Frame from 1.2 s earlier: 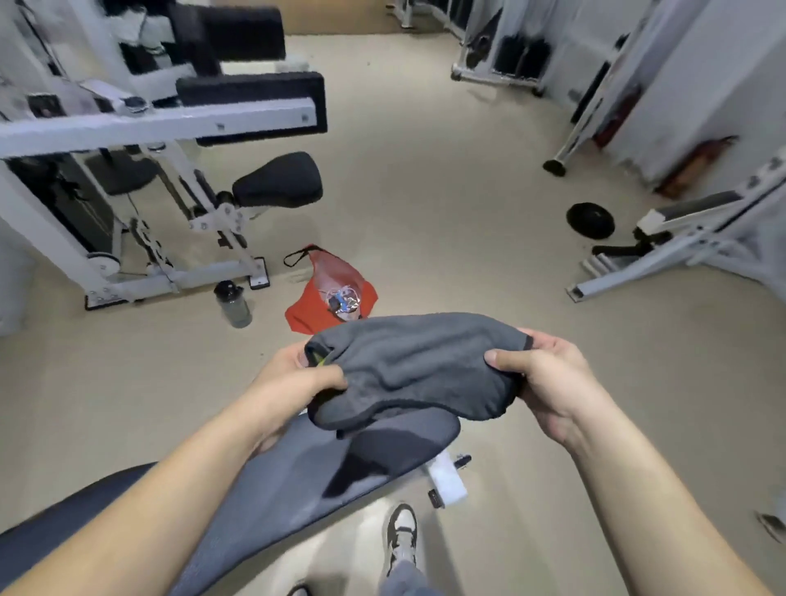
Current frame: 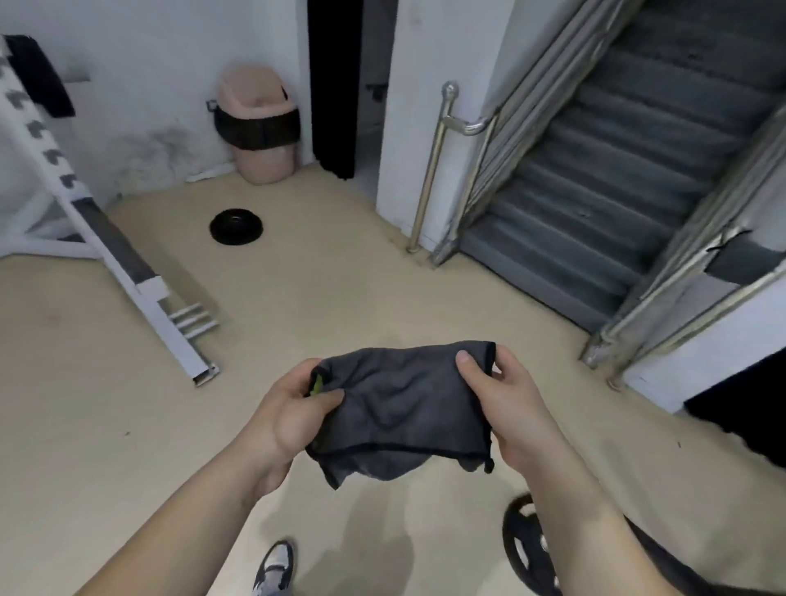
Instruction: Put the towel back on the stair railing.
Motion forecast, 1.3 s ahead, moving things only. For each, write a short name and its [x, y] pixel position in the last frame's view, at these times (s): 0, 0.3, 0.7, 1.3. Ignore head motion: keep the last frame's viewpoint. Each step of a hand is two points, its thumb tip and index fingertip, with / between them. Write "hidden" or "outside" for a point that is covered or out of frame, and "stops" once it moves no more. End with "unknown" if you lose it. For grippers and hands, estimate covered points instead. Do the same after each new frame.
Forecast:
dark gray towel with green trim: [403, 409] [449, 309] [558, 267] [641, 203]
left hand: [338, 392]/[352, 375] [425, 280]/[423, 275] [559, 253]/[573, 244] [640, 186]/[643, 185]
right hand: [460, 350]/[459, 355] [496, 286]/[498, 294] [576, 246]/[575, 256] [675, 192]/[670, 199]

